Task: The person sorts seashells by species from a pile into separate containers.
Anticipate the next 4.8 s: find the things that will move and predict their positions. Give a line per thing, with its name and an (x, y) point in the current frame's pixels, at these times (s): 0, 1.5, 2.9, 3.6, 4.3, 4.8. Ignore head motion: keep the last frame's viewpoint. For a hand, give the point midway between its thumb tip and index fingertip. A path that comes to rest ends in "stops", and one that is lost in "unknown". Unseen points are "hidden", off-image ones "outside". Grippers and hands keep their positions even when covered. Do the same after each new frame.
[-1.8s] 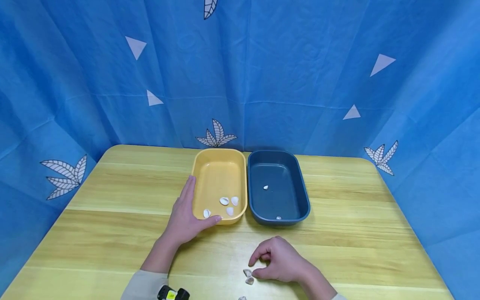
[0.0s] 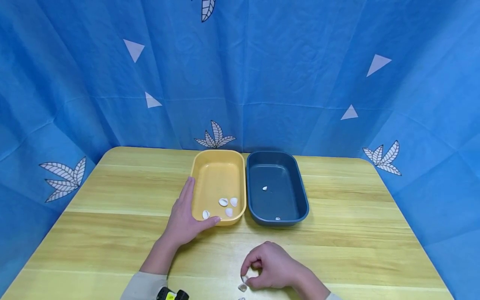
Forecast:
small white seashell: (245, 278) (268, 232) (283, 179) (286, 184) stops
right hand: (247, 277) (269, 233) (284, 179) (286, 178) (287, 195) (275, 218)

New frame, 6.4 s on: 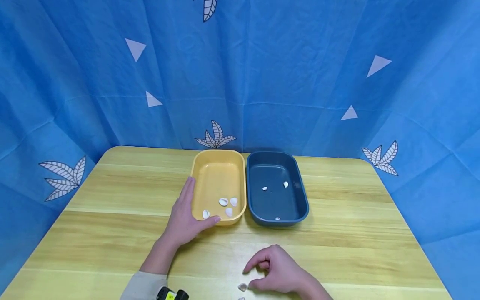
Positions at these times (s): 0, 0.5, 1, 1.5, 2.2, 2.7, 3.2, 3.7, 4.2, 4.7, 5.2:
small brownish seashell: (242, 287) (242, 287) (242, 287) (242, 287) (243, 290) (244, 290) (244, 288) (245, 286) (256, 266) (276, 217) (285, 183)
right hand: (250, 278) (249, 281) (249, 282) (248, 288) (245, 289) (247, 288) (247, 288) (247, 285) (259, 266) (279, 219) (288, 183)

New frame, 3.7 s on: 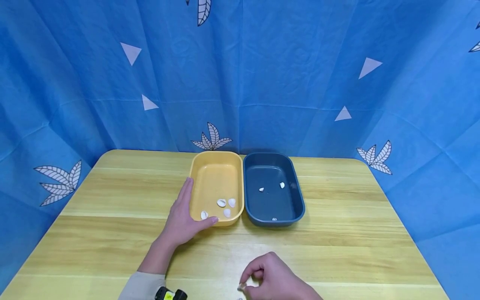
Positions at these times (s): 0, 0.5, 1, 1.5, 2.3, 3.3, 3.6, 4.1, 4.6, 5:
small brownish seashell: (242, 287) (253, 267) (271, 218) (281, 183) (279, 180) (280, 183) stops
right hand: (244, 285) (256, 266) (275, 219) (284, 184) (281, 181) (280, 181) (286, 180) (290, 191) (281, 217) (268, 244)

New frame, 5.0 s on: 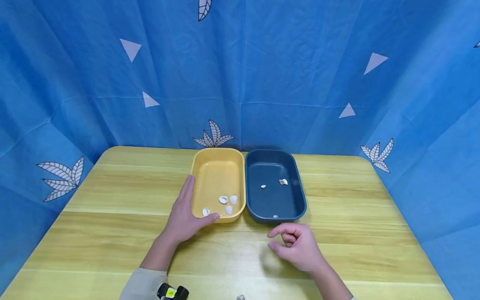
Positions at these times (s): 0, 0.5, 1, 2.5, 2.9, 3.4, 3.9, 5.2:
small pale seashell: (241, 298) (241, 298) (241, 298) hidden hidden (243, 294) (261, 263) (282, 177)
right hand: (270, 241) (257, 266) (247, 288) (249, 294) (249, 293) (245, 293) (264, 263) (283, 178)

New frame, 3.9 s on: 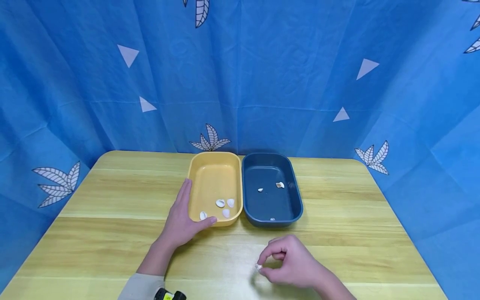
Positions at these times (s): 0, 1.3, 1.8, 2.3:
small pale seashell: (258, 267) (279, 181) (277, 183) (272, 192)
right hand: (261, 267) (280, 182) stops

